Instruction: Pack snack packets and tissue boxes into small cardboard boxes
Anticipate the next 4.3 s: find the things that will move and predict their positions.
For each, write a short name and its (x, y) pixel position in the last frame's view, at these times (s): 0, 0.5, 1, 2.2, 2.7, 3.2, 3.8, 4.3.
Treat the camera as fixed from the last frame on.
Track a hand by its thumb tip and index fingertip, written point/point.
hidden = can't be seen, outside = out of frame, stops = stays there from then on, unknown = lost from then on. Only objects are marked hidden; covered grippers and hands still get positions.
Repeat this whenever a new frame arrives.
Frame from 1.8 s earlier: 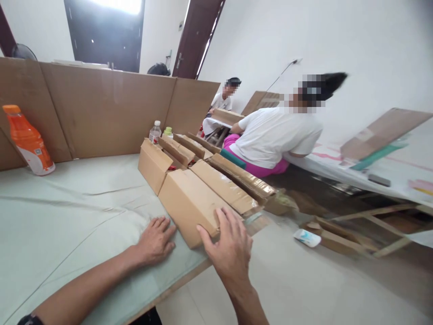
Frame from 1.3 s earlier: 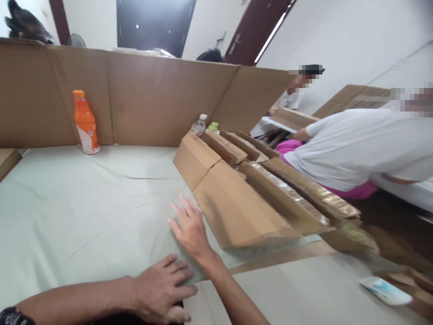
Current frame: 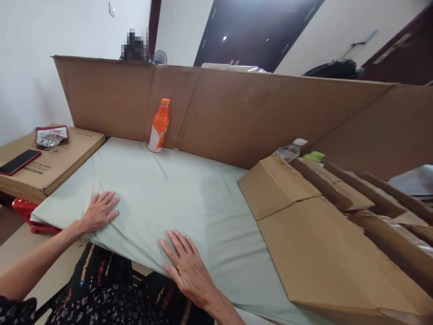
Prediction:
small cardboard box: (332, 260) (332, 260) (332, 260) (332, 260) (321, 250) (276, 259) (170, 205) (174, 229)
small white and dark packet: hidden hidden hidden hidden hidden hidden (160, 215) (158, 225)
small pink snack packet: hidden hidden hidden hidden hidden hidden (168, 206) (163, 215)
left hand: (114, 212)/(115, 200) (70, 210)/(65, 199) (72, 204)/(67, 195) unknown
right hand: (169, 264)/(159, 243) (143, 274)/(133, 248) (127, 276)/(122, 243) (134, 270)/(136, 246) (347, 245)/(396, 232) (298, 259)/(287, 255) (203, 210)/(187, 212) (176, 233)/(164, 225)

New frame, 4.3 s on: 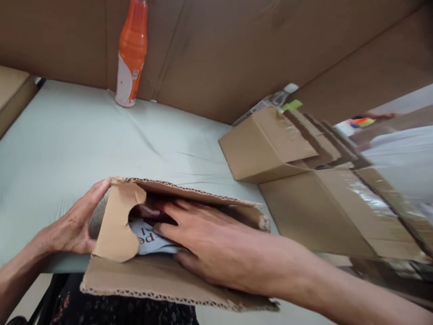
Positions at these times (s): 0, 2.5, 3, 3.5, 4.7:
small cardboard box: (176, 244) (126, 174) outside outside outside
taped cardboard box: (325, 212) hidden hidden (203, 194) (210, 228)
small white and dark packet: (150, 239) (146, 94) stops
small pink snack packet: (149, 211) (168, 107) stops
red snack packet: hidden hidden hidden (211, 190) (373, 41)
red snack packet: hidden hidden hidden (174, 210) (171, 227)
left hand: (115, 247)/(106, 181) (83, 214)/(42, 162) outside (111, 198)/(95, 133) (146, 245)/(144, 173)

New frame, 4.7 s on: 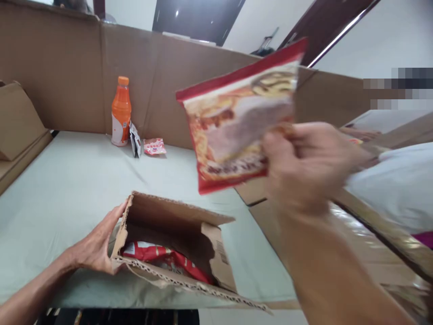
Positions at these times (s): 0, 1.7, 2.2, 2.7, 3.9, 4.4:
taped cardboard box: (176, 248) hidden hidden hidden outside outside
taped cardboard box: (352, 248) (352, 248) (329, 222) (305, 253) (181, 263) (151, 259)
red snack packet: (240, 122) (159, 157) stops
red snack packet: (166, 259) (157, 143) stops
white Super Meal packets: hidden hidden hidden (231, 221) (308, 151) (143, 166)
puffy red snack packet: hidden hidden hidden hidden (168, 251) (155, 250)
right hand: (223, 169)/(209, 159) (212, 200)/(207, 205) (331, 212)/(350, 203) (270, 257)/(257, 259) (284, 175)/(281, 188) (180, 156)/(176, 161)

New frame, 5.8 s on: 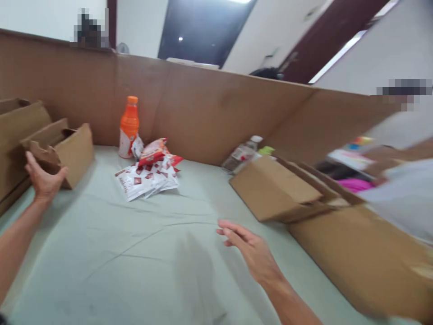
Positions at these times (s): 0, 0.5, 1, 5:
taped cardboard box: (64, 155) (112, 142) stops
small cardboard box: (274, 190) (264, 211) (248, 248) (47, 164)
taped cardboard box: (365, 257) (365, 257) (365, 257) (204, 300)
clear rice cracker packet: hidden hidden (250, 234) (164, 189)

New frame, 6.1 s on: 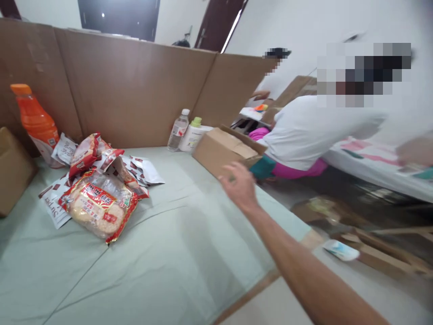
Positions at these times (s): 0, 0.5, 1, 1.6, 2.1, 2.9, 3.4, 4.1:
small cardboard box: (227, 152) (224, 158) (232, 191) outside hidden outside hidden hidden
purple tissue pack: hidden hidden hidden outside outside (253, 287) (113, 275) (113, 275)
purple tissue pack: hidden hidden hidden outside outside outside outside (200, 181)
right hand: (218, 176)/(217, 170) (235, 154)/(245, 153) unknown

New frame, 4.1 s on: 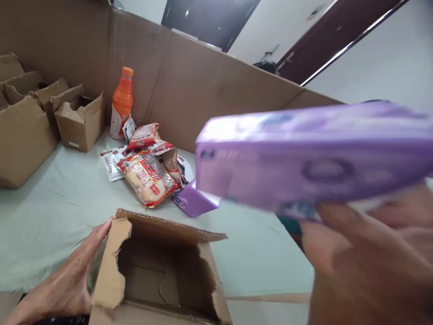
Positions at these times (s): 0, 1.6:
small cardboard box: (159, 271) (140, 230)
purple tissue pack: (304, 161) (206, 206)
left hand: (116, 300)/(108, 220) (89, 276)/(93, 239)
right hand: (289, 182)/(349, 124) (179, 250)/(163, 238)

